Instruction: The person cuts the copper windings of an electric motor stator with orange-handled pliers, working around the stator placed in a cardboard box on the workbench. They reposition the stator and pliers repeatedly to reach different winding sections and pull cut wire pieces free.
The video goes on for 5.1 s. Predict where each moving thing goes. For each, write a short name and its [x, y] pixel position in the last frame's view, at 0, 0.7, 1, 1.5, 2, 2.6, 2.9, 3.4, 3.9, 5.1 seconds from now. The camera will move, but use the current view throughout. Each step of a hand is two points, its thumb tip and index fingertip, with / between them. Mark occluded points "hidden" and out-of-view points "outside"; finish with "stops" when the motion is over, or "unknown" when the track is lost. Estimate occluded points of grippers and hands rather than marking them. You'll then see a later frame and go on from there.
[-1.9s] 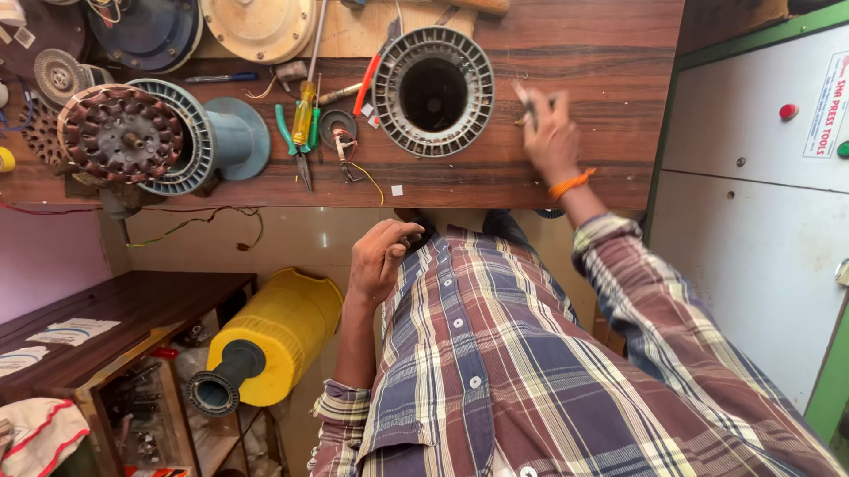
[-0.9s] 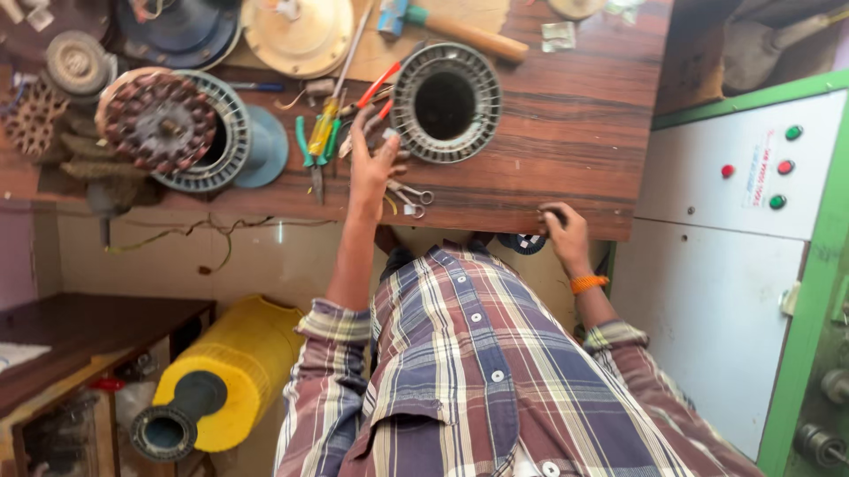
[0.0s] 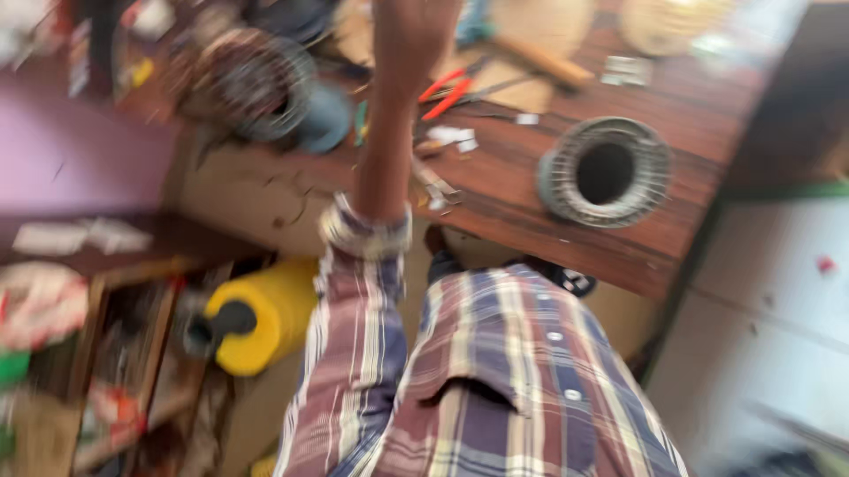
copper-wound stator with shaft: [241, 82] [241, 82] [245, 59] [322, 55] [586, 153] [606, 166] [597, 164] [610, 155] stops
orange-handled pliers: [454, 87] [454, 87] [454, 87] [454, 87] [454, 87] [454, 87] [454, 87] [454, 87] [461, 69] [480, 145]
left hand: [492, 28]/outside [69, 54]/[106, 48] [236, 56]/[214, 32] [329, 103]/[324, 77] [526, 202]/[563, 199] [397, 136]/[405, 148] [453, 72]/[455, 79] [447, 56]/[452, 57] [454, 61]/[451, 46] [468, 166]/[479, 164]
right hand: [784, 224]/[785, 217] [703, 130]/[697, 127] [586, 185]/[581, 183] [549, 148]/[539, 146] [585, 161]/[593, 146] [615, 162]/[631, 148] [594, 163]/[615, 149] [610, 151]/[621, 146] [644, 216]/[642, 210] [497, 170]/[504, 149]

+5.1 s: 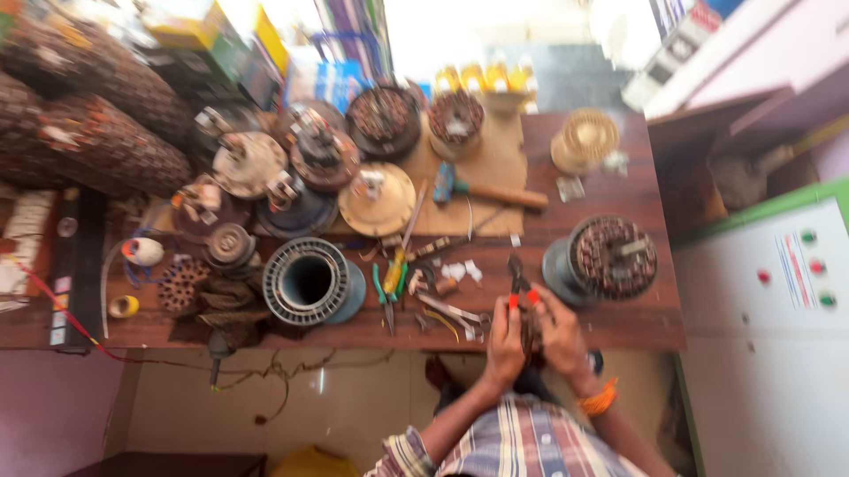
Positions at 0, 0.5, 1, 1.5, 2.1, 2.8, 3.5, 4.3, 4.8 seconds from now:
copper-wound stator with shaft: [614, 257] [614, 257] [619, 258] [618, 270] [627, 272] [624, 268] [643, 266] stops
orange-handled pliers: [519, 286] [595, 334] [660, 318] [643, 331] [618, 325] [644, 321] [657, 320] [671, 340] [671, 340]
left hand: [514, 307]/[520, 302] [563, 319]/[565, 309] [628, 238]/[620, 226] [626, 254]/[630, 242] [634, 261]/[644, 237] [631, 253]/[636, 231] [597, 363]/[586, 372] [509, 373]/[505, 370] [613, 406]/[612, 399]
right hand: [542, 303]/[537, 284] [630, 351]/[621, 323] [684, 330]/[669, 306] [660, 338]/[641, 317] [626, 332]/[618, 317] [651, 328]/[633, 311] [653, 333]/[612, 322] [637, 370]/[618, 363] [676, 460]/[666, 455]

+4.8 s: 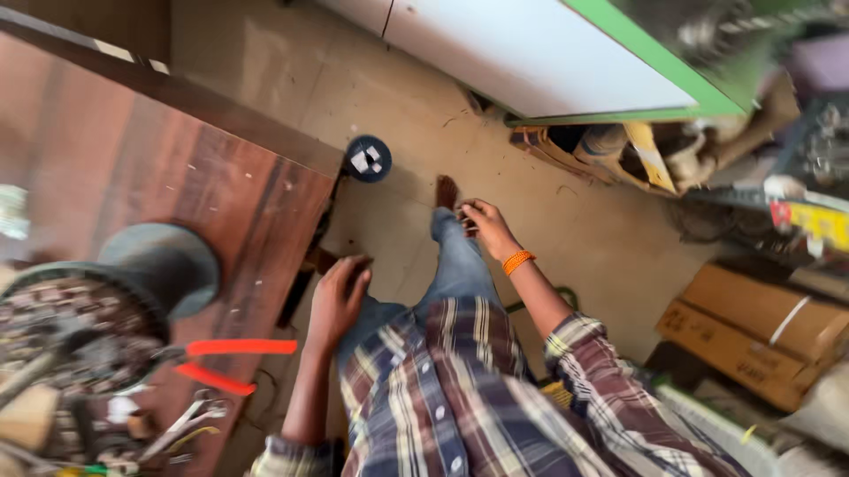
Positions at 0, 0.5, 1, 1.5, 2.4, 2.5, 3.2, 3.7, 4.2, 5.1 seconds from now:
dark grey plastic spool: [133, 285] [133, 285] [133, 285] [133, 285] outside outside [151, 336] [190, 290] [167, 280] [154, 260]
copper-wound stator with shaft: [69, 338] [69, 338] [69, 338] [69, 338] outside outside [118, 377] [136, 325] [98, 310] [130, 293]
orange-handled pliers: [215, 358] [215, 358] [215, 358] [215, 358] outside outside [265, 376] [249, 335] [215, 319] [245, 341]
open cardboard box: hidden [477, 98] [462, 111] [485, 162] [300, 117] [242, 145] [212, 219] [200, 239] [202, 219] [156, 244]
left hand: [364, 276]/[361, 265] [363, 373]/[365, 373] [381, 387]/[378, 382] [242, 361]/[259, 360] [83, 455]/[60, 414] outside/[37, 475] [171, 359]/[163, 325] [164, 324]/[167, 298] [131, 291]/[144, 267] [143, 265]/[123, 230]
right hand: [459, 199]/[452, 202] [459, 106]/[470, 85] [454, 135]/[460, 129] [488, 185]/[495, 194] [435, 165]/[419, 155] [389, 162]/[369, 159] [312, 147]/[296, 122] [292, 145]/[274, 131] [303, 126]/[285, 116] [283, 113]/[264, 104]

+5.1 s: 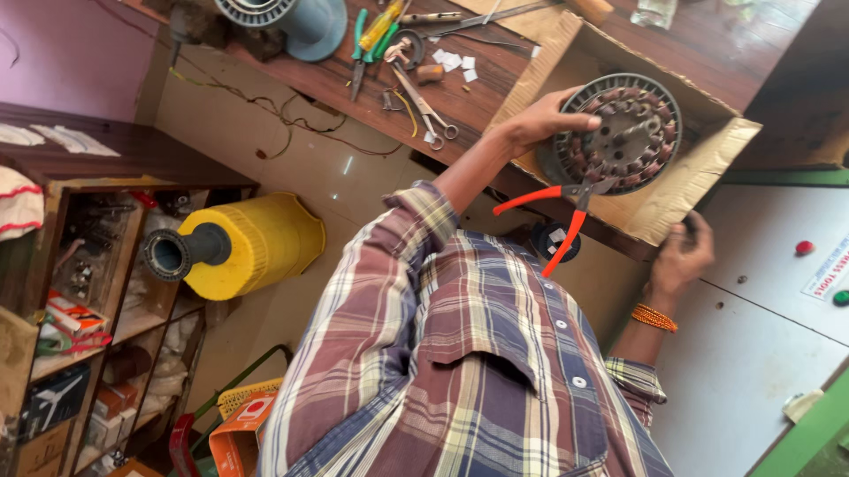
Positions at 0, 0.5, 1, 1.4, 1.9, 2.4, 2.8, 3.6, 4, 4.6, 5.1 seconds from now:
copper-wound stator with shaft: [624, 135] [617, 130] [617, 130] [617, 130] [617, 130] [614, 134] [598, 128] [609, 137] [609, 137] [614, 138] [615, 149]
orange-handled pliers: [560, 212] [549, 199] [549, 199] [545, 205] [554, 199] [546, 195] [556, 202] [640, 226] [600, 220] [561, 205] [548, 197]
right hand: [679, 221]/[686, 207] [806, 259]/[806, 249] outside [534, 240]/[545, 211] [557, 214]/[528, 188] [520, 197]/[519, 204] [534, 212]/[541, 203] [642, 244]/[621, 231] [603, 242]/[606, 227] [575, 231]/[568, 213] [571, 221]/[556, 224]

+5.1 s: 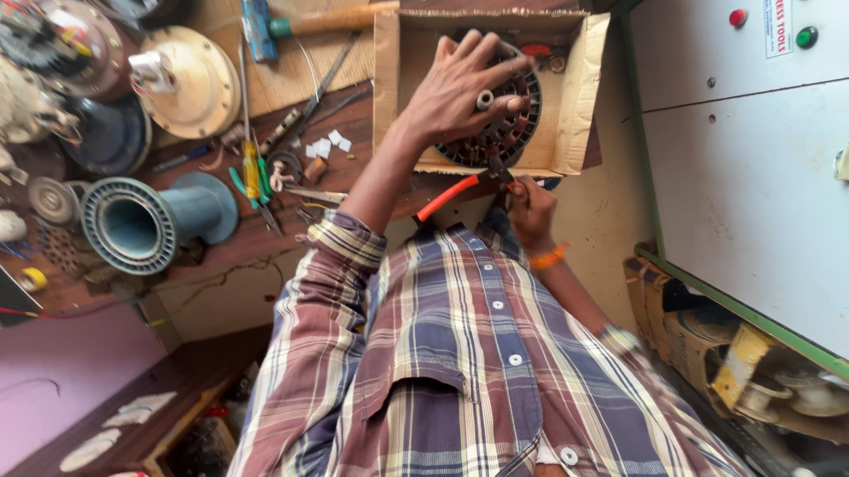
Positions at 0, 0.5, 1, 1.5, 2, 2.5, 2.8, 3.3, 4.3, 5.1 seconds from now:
dark grey plastic spool: [494, 113] [494, 113] [494, 113] [494, 113] [494, 113] [494, 113] [494, 113] [494, 113] [475, 83] [441, 87]
copper-wound stator with shaft: [492, 109] [487, 109] [469, 99] [469, 99] [469, 99] [483, 88] [487, 81] [483, 93] [481, 98] [451, 93]
orange-handled pliers: [480, 180] [495, 181] [478, 170] [501, 176] [496, 184] [507, 175] [526, 161] [573, 172] [591, 102] [589, 86]
left hand: [521, 106]/[527, 56] [525, 101]/[530, 77] [445, 146]/[420, 123] [475, 217]/[463, 231] [422, 133]/[410, 118] [453, 70]/[430, 38] [460, 65]/[429, 29] [506, 81]/[493, 56] [459, 90]/[438, 63] [428, 88]/[403, 66]
right hand: [515, 180]/[509, 187] [520, 188]/[525, 173] [506, 193]/[504, 156] [490, 223]/[461, 205] [499, 195]/[471, 205] [496, 198]/[486, 201] [520, 175]/[524, 162] [556, 189]/[551, 185] [573, 107]/[581, 100] [567, 84]/[576, 76]

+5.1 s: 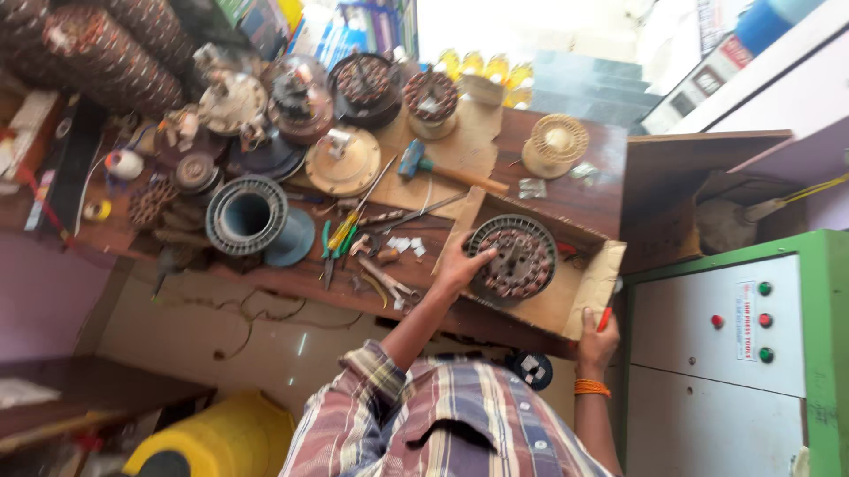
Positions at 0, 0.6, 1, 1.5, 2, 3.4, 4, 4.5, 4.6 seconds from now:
dark grey plastic spool: [511, 256] [527, 262] [526, 268] [526, 268] [530, 294] [620, 209] stops
blue plastic spool: [257, 221] [257, 221] [257, 221] [257, 221] [257, 221] [257, 221] [260, 226] [533, 260] [541, 264]
copper-wound stator with shaft: [515, 264] [534, 268] [537, 278] [541, 278] [671, 398] [648, 426] [632, 373] [671, 389] [674, 391]
orange-handled pliers: [606, 313] [654, 328] [640, 307] [583, 279] [751, 440] outside [701, 409] [743, 454] [746, 459]
left hand: [499, 253]/[485, 233] [520, 252]/[498, 228] [332, 253]/[347, 257] [483, 282]/[485, 277] [496, 300]/[496, 271] [400, 176]/[398, 168] [215, 208]/[190, 195] [488, 220]/[496, 204] [496, 225]/[505, 209]
right hand: [592, 303]/[598, 302] [653, 320]/[650, 315] [629, 296]/[625, 306] [561, 269]/[565, 264] [726, 409]/[727, 412] [699, 457]/[702, 452] [681, 387]/[679, 383] [741, 423]/[735, 418] [744, 427]/[739, 423]

